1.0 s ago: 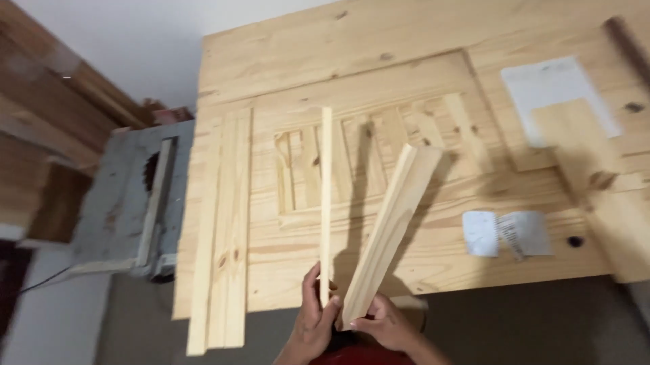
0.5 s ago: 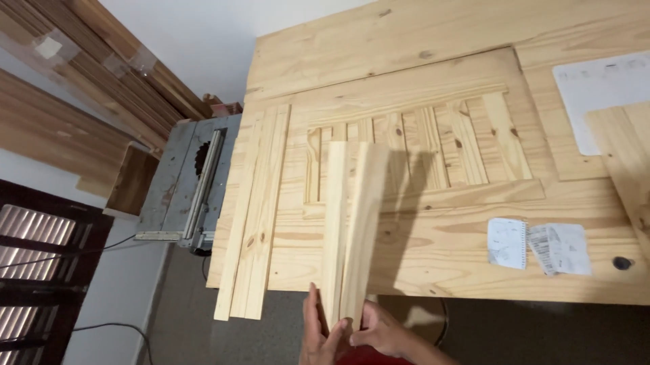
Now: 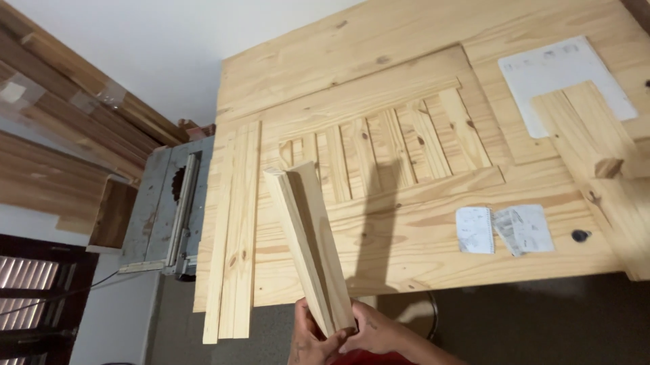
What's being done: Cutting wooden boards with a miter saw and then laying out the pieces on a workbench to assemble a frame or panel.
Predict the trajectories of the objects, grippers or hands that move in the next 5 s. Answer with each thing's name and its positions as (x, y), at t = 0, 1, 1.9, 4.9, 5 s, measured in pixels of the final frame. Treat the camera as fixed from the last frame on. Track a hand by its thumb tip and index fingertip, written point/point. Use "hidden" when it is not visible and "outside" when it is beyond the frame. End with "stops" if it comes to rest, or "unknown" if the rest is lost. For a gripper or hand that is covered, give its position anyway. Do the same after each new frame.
bundle of short pine slats: (310, 248) (444, 266) (506, 267) hidden hidden
left hand: (346, 329)/(323, 300) (400, 336)/(387, 302) (408, 312)/(418, 288) unknown
right hand: (336, 348)/(322, 307) (395, 313)/(410, 288) (428, 290)/(426, 288) (414, 264)/(418, 248) (411, 258)/(418, 240)

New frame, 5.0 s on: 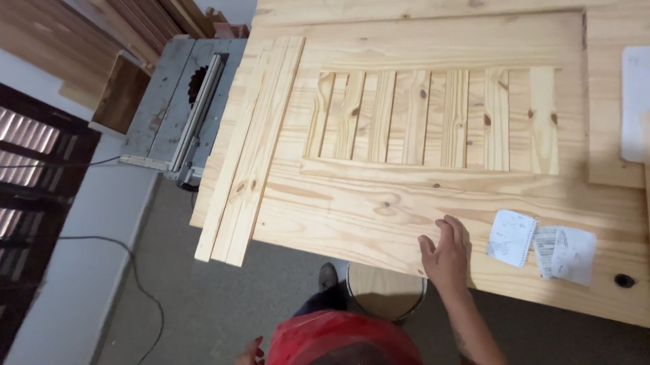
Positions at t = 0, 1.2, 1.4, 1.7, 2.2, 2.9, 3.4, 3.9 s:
left hand: (266, 360)/(260, 337) (258, 118)/(249, 109) stops
right hand: (424, 239)/(437, 223) (421, 223)/(436, 216) (417, 221)/(435, 215) (414, 222)/(432, 213) (419, 226)/(434, 216) stops

